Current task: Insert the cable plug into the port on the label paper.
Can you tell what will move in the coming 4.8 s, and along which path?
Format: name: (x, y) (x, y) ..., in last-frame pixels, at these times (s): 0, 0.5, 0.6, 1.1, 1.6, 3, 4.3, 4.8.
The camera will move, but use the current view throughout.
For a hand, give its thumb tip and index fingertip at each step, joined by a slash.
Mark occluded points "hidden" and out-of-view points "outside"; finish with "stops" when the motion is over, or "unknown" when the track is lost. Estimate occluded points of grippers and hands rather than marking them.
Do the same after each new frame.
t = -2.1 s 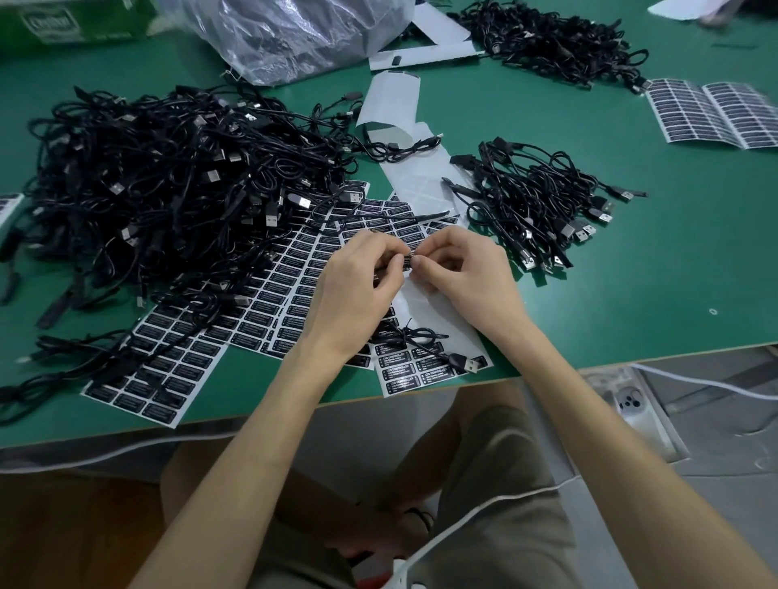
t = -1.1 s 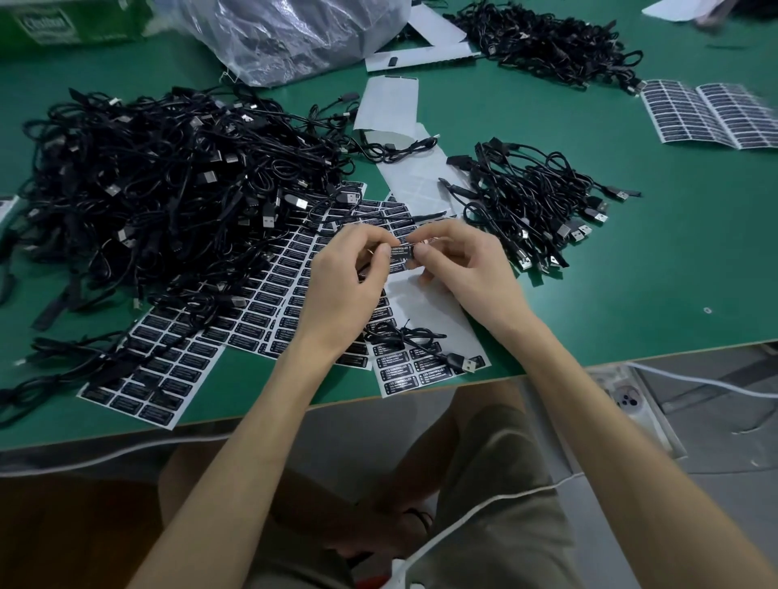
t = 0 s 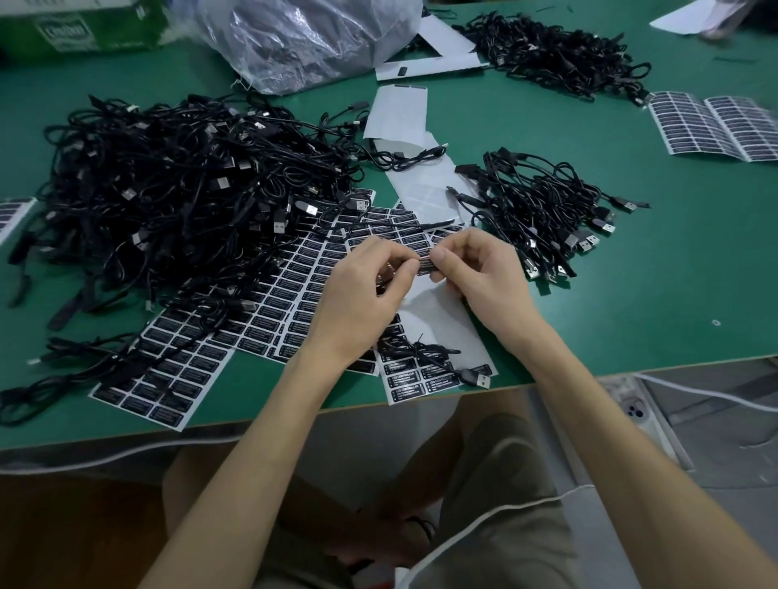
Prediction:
black bundled USB cable: (416, 350) (405, 322) (413, 292) (489, 235) (468, 238) (461, 222) stops
black bundled USB cable: hidden hidden hidden hidden hidden (300, 222) (248, 48) (366, 296)
partly used sheet of black labels: (425, 318) (425, 318) (425, 318) (425, 318) (425, 318) (409, 315) (404, 310) (397, 319)
left hand: (412, 262)/(415, 262) (354, 233)/(364, 244) (341, 230)/(348, 239) (313, 254)/(301, 222) (306, 251)/(301, 218) (296, 213)/(295, 189) outside/(251, 28) (378, 280)/(378, 300)
right hand: (433, 253)/(435, 257) (417, 260)/(425, 253) (401, 280)/(408, 270) (477, 236)/(487, 211) (463, 253)/(474, 200) (432, 277)/(426, 247) (427, 278)/(420, 256) (414, 277)/(416, 229)

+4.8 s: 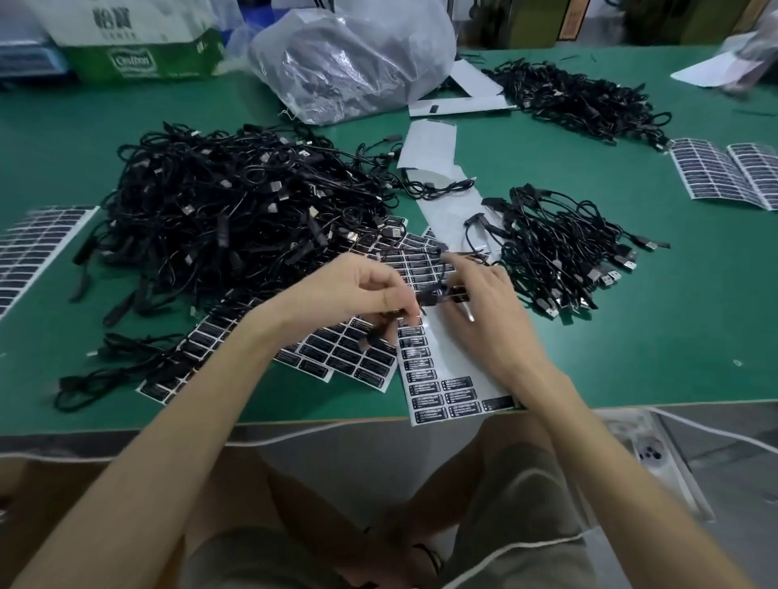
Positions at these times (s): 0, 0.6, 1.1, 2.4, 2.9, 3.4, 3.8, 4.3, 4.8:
black bundled USB cable: (401, 311) (422, 353) (408, 359) (387, 381) (377, 387) (372, 392) stops
partly used sheet of black labels: (438, 330) (443, 332) (442, 327) (439, 330) (437, 335) (449, 334) (454, 334) (457, 335) (448, 335)
left hand: (414, 296)/(412, 315) (412, 253)/(419, 276) (398, 235)/(411, 240) (411, 262)/(425, 257) (407, 283)/(421, 264) (412, 289)/(425, 265) stops
right hand: (444, 297)/(447, 252) (433, 308)/(416, 285) (421, 311)/(432, 281) (430, 300)/(442, 281) (421, 308)/(433, 284) (425, 304)/(432, 283) (427, 308)/(437, 300) (427, 307)/(436, 292) (437, 297)/(440, 296)

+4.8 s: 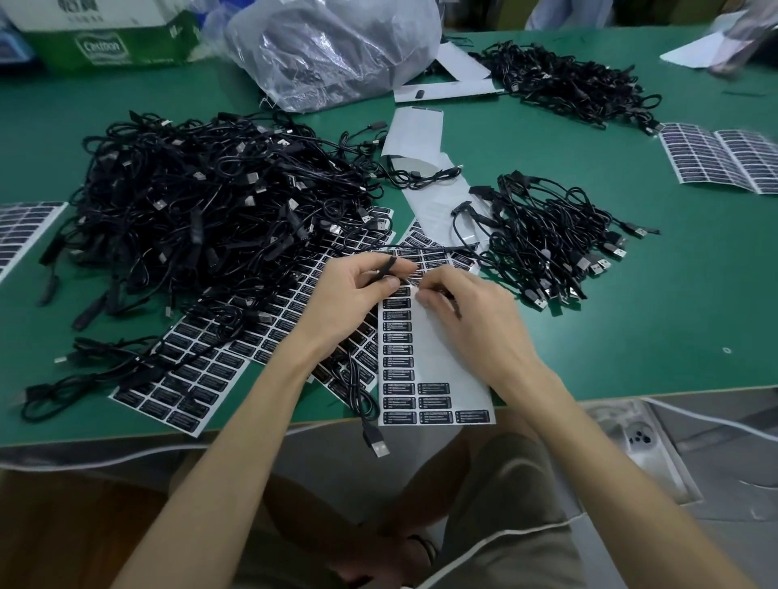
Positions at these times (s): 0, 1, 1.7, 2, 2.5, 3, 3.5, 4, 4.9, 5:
small black label sticker: (416, 284) (447, 269) (441, 272) (428, 282) (424, 287) (422, 289) (421, 290) (423, 285) stops
left hand: (395, 285)/(412, 264) (397, 268)/(412, 267) (394, 281)/(421, 277) (406, 285)/(412, 287) (409, 285)/(417, 289) (405, 281)/(418, 286) (409, 279)/(421, 287) (417, 288)/(419, 291) stops
right hand: (423, 291)/(426, 290) (451, 270)/(456, 265) (456, 271)/(438, 264) (441, 280)/(431, 267) (433, 286)/(431, 274) (432, 284)/(432, 277) (431, 287)/(429, 281) (431, 284)/(430, 278) (444, 284)/(436, 275) (443, 285)/(433, 276)

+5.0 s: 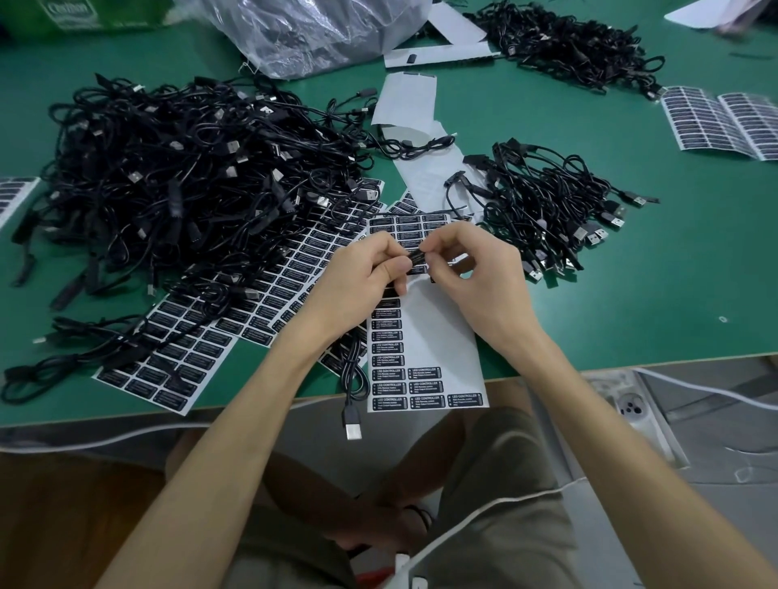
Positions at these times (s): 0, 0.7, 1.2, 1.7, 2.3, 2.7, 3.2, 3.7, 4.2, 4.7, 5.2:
black bundled USB cable: (353, 373) (352, 373) (351, 374) (350, 375) (350, 379) (347, 379) (384, 328) (456, 233) (489, 215) (480, 211) (480, 211)
black bundled USB cable: hidden hidden hidden hidden hidden hidden hidden hidden (314, 191) (315, 194) (396, 216)
left hand: (405, 261)/(408, 267) (410, 261)/(410, 267) (409, 261)/(409, 267) (410, 261)/(408, 271) (406, 260)/(405, 274) (410, 266)/(408, 275) (387, 234)/(397, 251) (370, 224)/(376, 214) (313, 245)/(302, 222) (308, 236)/(298, 196) (398, 263)/(416, 252)
right hand: (434, 260)/(424, 250) (435, 258)/(425, 250) (435, 259)/(427, 250) (431, 258)/(424, 251) (444, 240)/(440, 235) (429, 256)/(429, 261) (442, 234)/(436, 242) (439, 244)/(448, 216) (476, 232)/(502, 189) (459, 241)/(456, 209) (424, 264)/(417, 217)

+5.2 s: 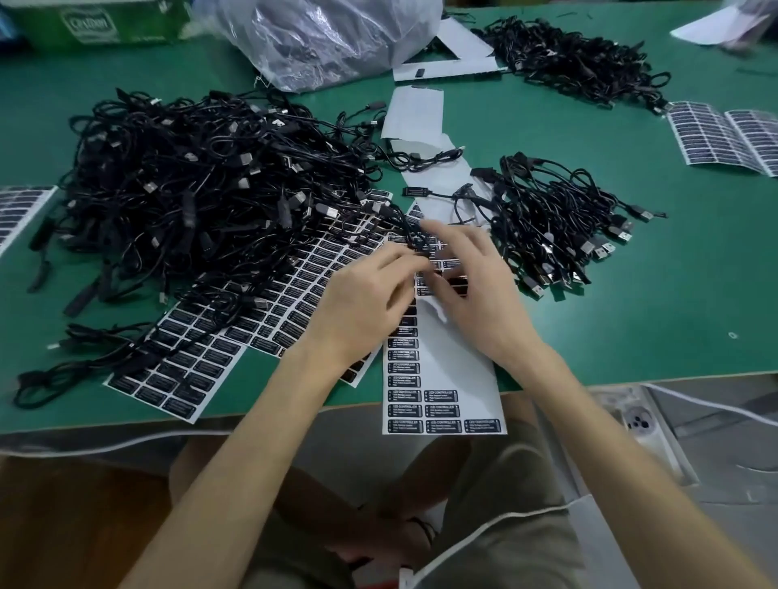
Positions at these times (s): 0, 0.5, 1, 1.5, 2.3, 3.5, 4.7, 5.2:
black bundled USB cable: (404, 227) (410, 223) (383, 216) (386, 226) (384, 224) (379, 226) (380, 230) (378, 236)
partly used sheet of black labels: (439, 334) (439, 350) (427, 331) (422, 335) (427, 332) (420, 342) (408, 345) (415, 341)
left hand: (406, 274)/(423, 263) (417, 265)/(411, 244) (399, 241)/(399, 246) (394, 253)/(393, 271) (387, 242)/(387, 260) (397, 258)/(393, 271) (411, 254)/(398, 280) (446, 298)/(416, 288)
right hand: (431, 275)/(425, 229) (414, 281)/(408, 279) (417, 289)/(416, 270) (406, 293)/(417, 269) (401, 295)/(416, 271) (403, 293)/(419, 269) (445, 262)/(439, 258) (443, 263)/(438, 254)

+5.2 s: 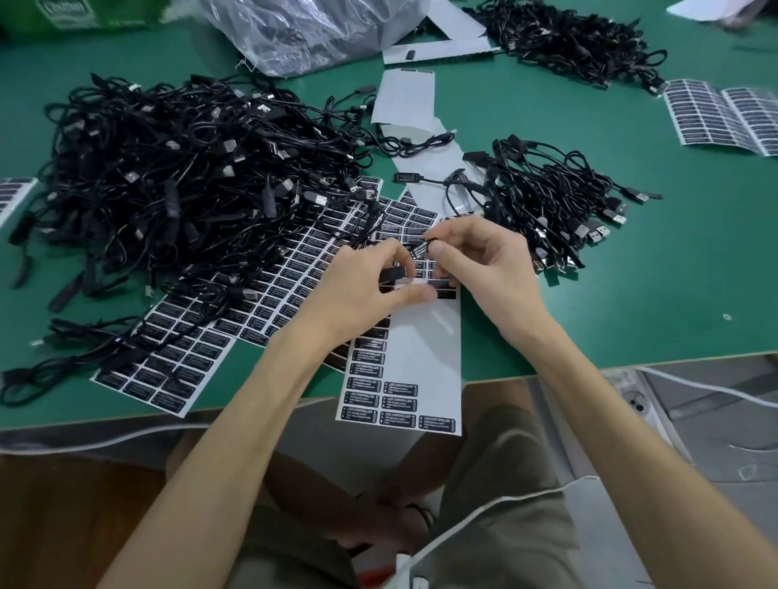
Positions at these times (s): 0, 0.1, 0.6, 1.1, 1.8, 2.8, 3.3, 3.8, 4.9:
small black label sticker: (421, 245) (421, 243) (422, 240) (449, 229) (420, 251) (419, 257) stops
left hand: (439, 284)/(409, 275) (438, 276)/(411, 268) (416, 282)/(405, 249) (409, 262)/(403, 251) (402, 263)/(406, 246) (405, 268)/(408, 251) stops
right hand: (435, 249)/(430, 239) (430, 252)/(428, 237) (416, 268)/(429, 233) (439, 252)/(453, 224) (433, 247)/(433, 241) (432, 253)/(433, 249) (431, 254)/(429, 252) stops

